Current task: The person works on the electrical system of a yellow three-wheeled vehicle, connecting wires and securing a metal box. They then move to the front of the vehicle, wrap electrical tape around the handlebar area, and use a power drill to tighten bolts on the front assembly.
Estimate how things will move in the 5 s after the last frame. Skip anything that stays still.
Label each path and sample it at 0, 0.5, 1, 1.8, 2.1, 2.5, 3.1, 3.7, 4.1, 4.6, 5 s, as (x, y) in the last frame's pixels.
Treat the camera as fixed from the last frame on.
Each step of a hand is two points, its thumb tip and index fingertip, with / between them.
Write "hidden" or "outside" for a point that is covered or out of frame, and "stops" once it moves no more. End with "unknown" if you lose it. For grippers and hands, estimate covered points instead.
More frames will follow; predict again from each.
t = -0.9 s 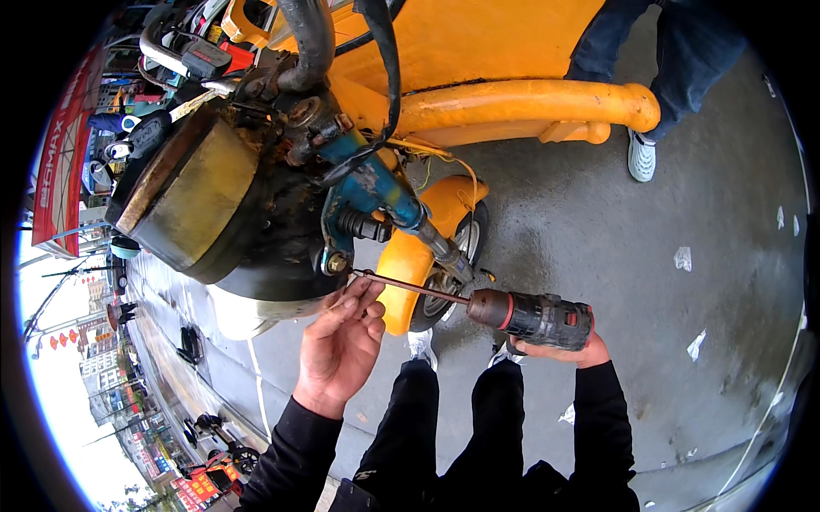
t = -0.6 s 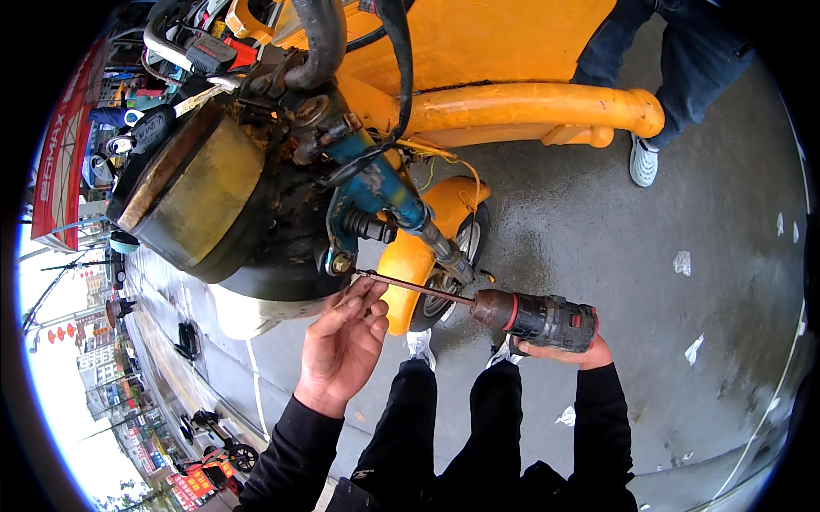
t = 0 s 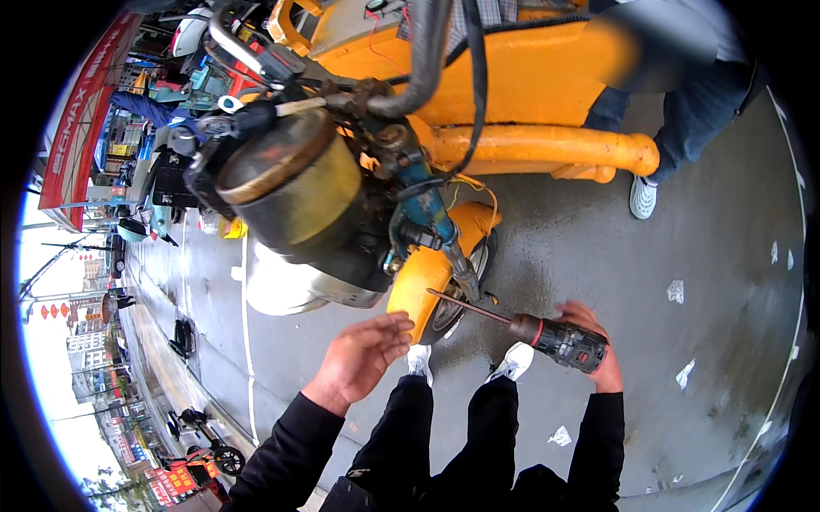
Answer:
gray and red cordless drill: (564, 343) (400, 432) (207, 348) (159, 184) (145, 275) (236, 294) (289, 222) (278, 216) (278, 216) (277, 213) (279, 208)
left hand: (384, 334)/(402, 318) (217, 353)/(228, 355) (123, 314)/(128, 312) (72, 150)/(78, 139) (138, 149)/(146, 145) (261, 225)/(270, 255) (316, 233)/(339, 265) (314, 232)/(333, 267) (315, 232)/(331, 267) (314, 231)/(331, 266) (308, 234)/(329, 266)
right hand: (556, 352)/(557, 325) (389, 451)/(398, 416) (208, 368)/(207, 333) (147, 200)/(159, 172) (138, 245)/(150, 235) (225, 275)/(242, 271) (281, 219)/(284, 204) (269, 211)/(271, 198) (269, 210)/(270, 198) (268, 207)/(269, 195) (268, 202)/(270, 190)

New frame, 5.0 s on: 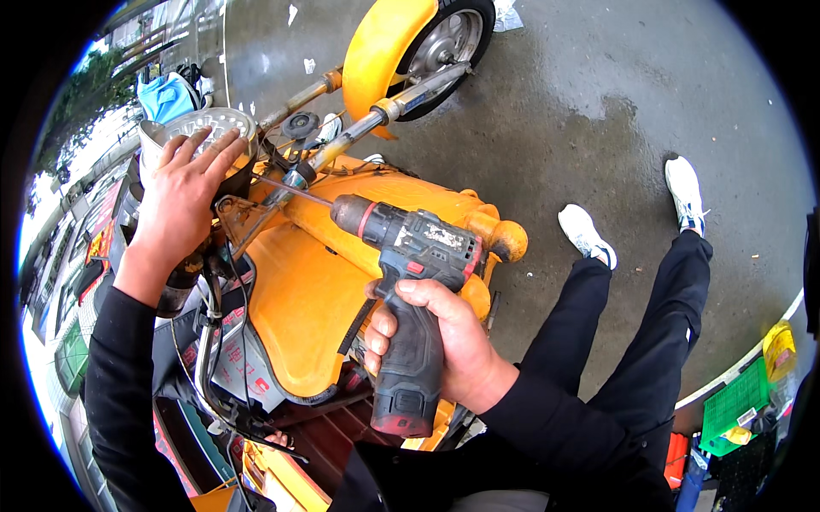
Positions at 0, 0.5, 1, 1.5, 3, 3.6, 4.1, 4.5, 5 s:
gray and red cordless drill: (416, 256) (411, 263) (407, 266) (407, 266) (400, 260) (482, 265) (557, 260) (604, 256) (649, 253)
left hand: (197, 189)/(238, 136) (195, 190)/(237, 137) (195, 190)/(238, 137) (197, 194)/(243, 156) (192, 198)/(234, 141) (243, 182)/(249, 148) (511, 462)/(509, 454) (603, 447)/(607, 443) (529, 450)/(528, 448)
right hand: (406, 284)/(373, 292) (388, 297)/(368, 303) (380, 302)/(364, 305) (383, 301)/(365, 303) (380, 296)/(361, 298) (462, 296)/(443, 272) unknown

